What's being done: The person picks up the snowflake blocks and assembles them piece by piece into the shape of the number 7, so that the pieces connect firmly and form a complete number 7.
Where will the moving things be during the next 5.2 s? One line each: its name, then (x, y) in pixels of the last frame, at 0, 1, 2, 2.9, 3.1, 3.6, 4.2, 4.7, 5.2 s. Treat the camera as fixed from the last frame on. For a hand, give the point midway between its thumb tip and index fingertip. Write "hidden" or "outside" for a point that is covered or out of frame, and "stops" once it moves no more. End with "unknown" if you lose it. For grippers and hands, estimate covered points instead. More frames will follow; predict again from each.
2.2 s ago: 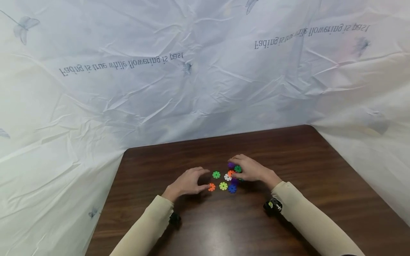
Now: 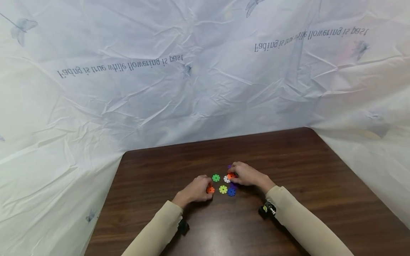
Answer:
orange snowflake block: (211, 190) (211, 178) (213, 165) (213, 163) (213, 164) (214, 165) (214, 164) (211, 159) (213, 159)
orange snowflake block: (231, 176) (231, 169) (233, 160) (231, 157) (231, 155) (232, 155) (228, 154) (225, 153) (225, 153)
left hand: (213, 193) (216, 180) (216, 167) (217, 165) (217, 166) (217, 167) (218, 166) (214, 161) (217, 161)
right hand: (230, 179) (231, 171) (232, 162) (231, 160) (231, 159) (233, 159) (230, 155) stops

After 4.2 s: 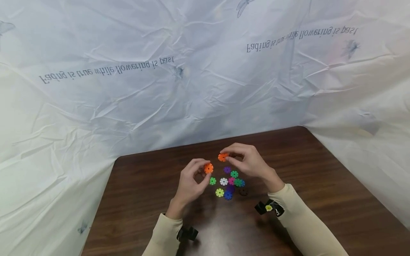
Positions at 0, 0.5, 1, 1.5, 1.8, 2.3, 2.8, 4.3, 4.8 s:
orange snowflake block: (223, 157) (220, 156) (219, 156) (217, 158) (216, 158) (213, 161) (213, 165) (208, 167) (208, 167)
right hand: (225, 158) (223, 156) (223, 156) (221, 159) (221, 159) (216, 162) (217, 165) (220, 173) (221, 179)

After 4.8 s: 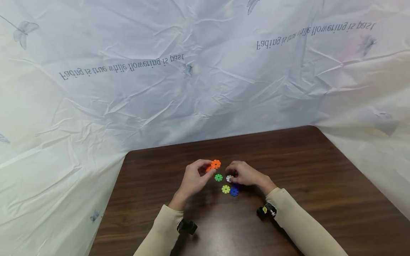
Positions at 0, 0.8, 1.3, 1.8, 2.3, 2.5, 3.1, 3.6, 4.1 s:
white snowflake block: (229, 178) (229, 178) (228, 170) (227, 165) (226, 161) (227, 162) (223, 164) stops
right hand: (229, 177) (230, 179) (229, 169) (230, 163) (230, 159) (230, 159) (227, 162) (225, 164) (223, 164)

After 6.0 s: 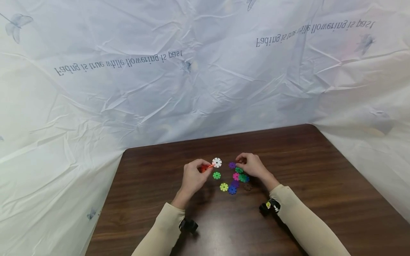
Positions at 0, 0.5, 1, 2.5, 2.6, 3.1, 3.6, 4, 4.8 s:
dark green snowflake block: (239, 170) (238, 169) (240, 171) (235, 163) (234, 162) (232, 158) (228, 159) stops
right hand: (238, 164) (240, 168) (241, 170) (236, 162) (236, 161) (234, 158) (232, 159) stops

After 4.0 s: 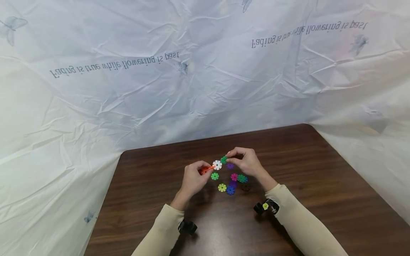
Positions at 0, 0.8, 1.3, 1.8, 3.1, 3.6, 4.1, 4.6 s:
right hand: (228, 160) (227, 161) (225, 161) (227, 161) (240, 175) (239, 178) (240, 179) (237, 174)

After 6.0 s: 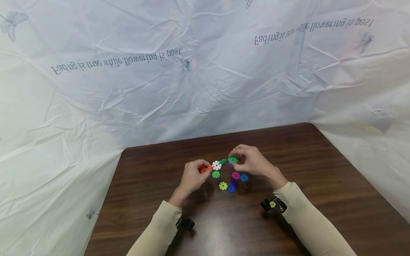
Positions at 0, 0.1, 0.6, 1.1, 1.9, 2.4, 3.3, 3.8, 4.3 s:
dark green snowflake block: (233, 160) (232, 160) (231, 161) (230, 161) (229, 163) (228, 163) (225, 162) stops

